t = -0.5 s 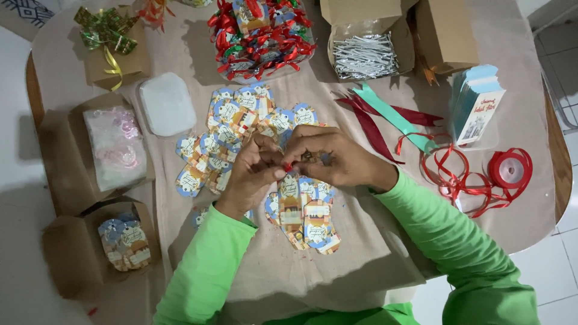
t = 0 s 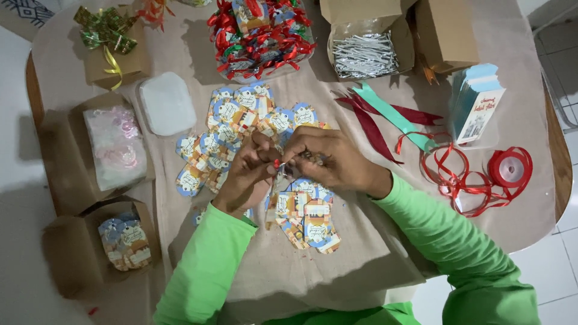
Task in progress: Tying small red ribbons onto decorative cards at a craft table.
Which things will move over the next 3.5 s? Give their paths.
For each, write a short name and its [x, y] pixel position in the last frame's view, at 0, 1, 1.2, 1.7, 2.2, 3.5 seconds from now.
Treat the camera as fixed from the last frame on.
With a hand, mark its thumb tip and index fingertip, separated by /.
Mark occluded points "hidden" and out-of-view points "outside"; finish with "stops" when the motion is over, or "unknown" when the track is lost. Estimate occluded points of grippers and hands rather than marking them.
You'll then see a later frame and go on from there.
decorative printed card tag: [273, 200] [282, 190] [288, 192] [273, 193] [285, 192] [301, 174]
small red ribbon: [276, 163] [275, 154] [281, 157] [270, 157] [281, 156] [290, 154]
left hand: [277, 166]/[265, 147] [273, 156]/[261, 144] [278, 161]/[268, 147] [271, 161]/[261, 146] [277, 163]/[267, 150] [282, 158]/[279, 146]

